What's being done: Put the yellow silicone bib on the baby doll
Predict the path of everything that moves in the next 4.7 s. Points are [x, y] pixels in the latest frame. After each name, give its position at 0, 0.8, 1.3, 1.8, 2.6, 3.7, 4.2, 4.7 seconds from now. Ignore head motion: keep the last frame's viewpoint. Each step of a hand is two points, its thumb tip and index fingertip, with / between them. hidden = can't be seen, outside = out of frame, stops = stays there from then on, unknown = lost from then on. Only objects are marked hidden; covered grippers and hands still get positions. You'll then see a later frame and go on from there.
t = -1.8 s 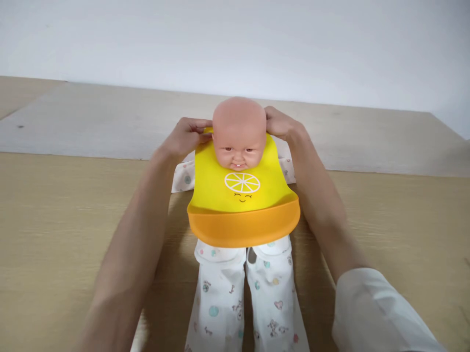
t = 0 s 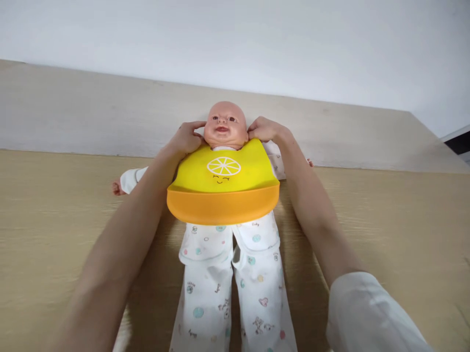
yellow silicone bib: [223, 180] [233, 179] stops
left hand: [208, 144]/[211, 130] [188, 180]/[187, 179] [170, 209]/[154, 215] unknown
right hand: [249, 138]/[251, 134] [275, 168]/[278, 164] [281, 161]/[289, 171] [284, 169]/[293, 175] [295, 173]/[297, 161] unknown

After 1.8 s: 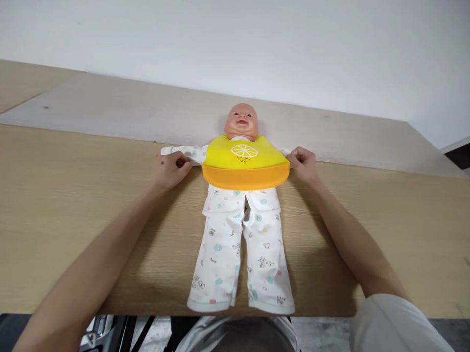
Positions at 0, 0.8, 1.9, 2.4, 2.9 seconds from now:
right hand: [286, 158]/[293, 164] [295, 164]/[298, 155] unknown

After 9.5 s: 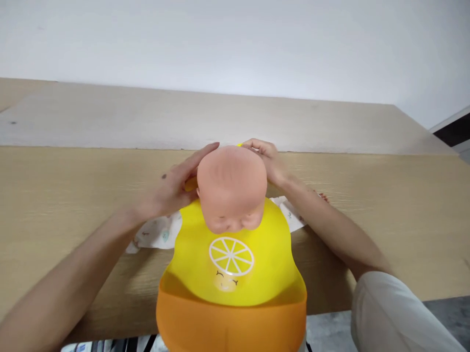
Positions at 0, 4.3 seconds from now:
yellow silicone bib: [231, 277] [398, 223]
baby doll in white pajamas: [231, 284] [236, 275]
right hand: [241, 148]/[241, 156] [333, 176]/[329, 178]

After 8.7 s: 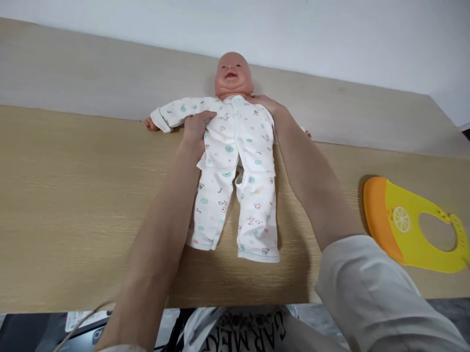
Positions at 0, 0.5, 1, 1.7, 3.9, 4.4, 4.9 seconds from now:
yellow silicone bib: [411, 225] [411, 225] [411, 225] [411, 225] [411, 225] [416, 227] [423, 229]
baby doll in white pajamas: [236, 149] [235, 151] [234, 159] stops
right hand: [241, 97]/[241, 105] [250, 101]/[258, 107] [293, 147]/[287, 126] [300, 163]/[299, 145] unknown

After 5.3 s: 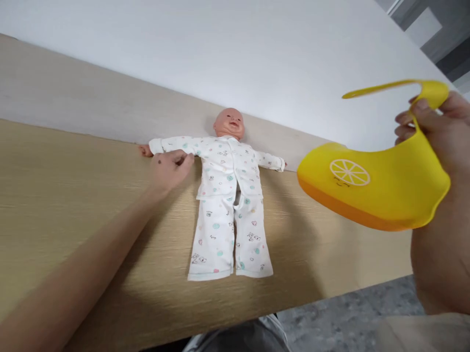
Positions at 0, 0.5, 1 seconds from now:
yellow silicone bib: [367, 178] [244, 142] [247, 152]
left hand: [191, 157]/[185, 169] [152, 84]/[214, 120] [219, 98]/[230, 82]
right hand: [406, 111]/[409, 108] [261, 44]/[265, 44] [285, 63]/[284, 67]

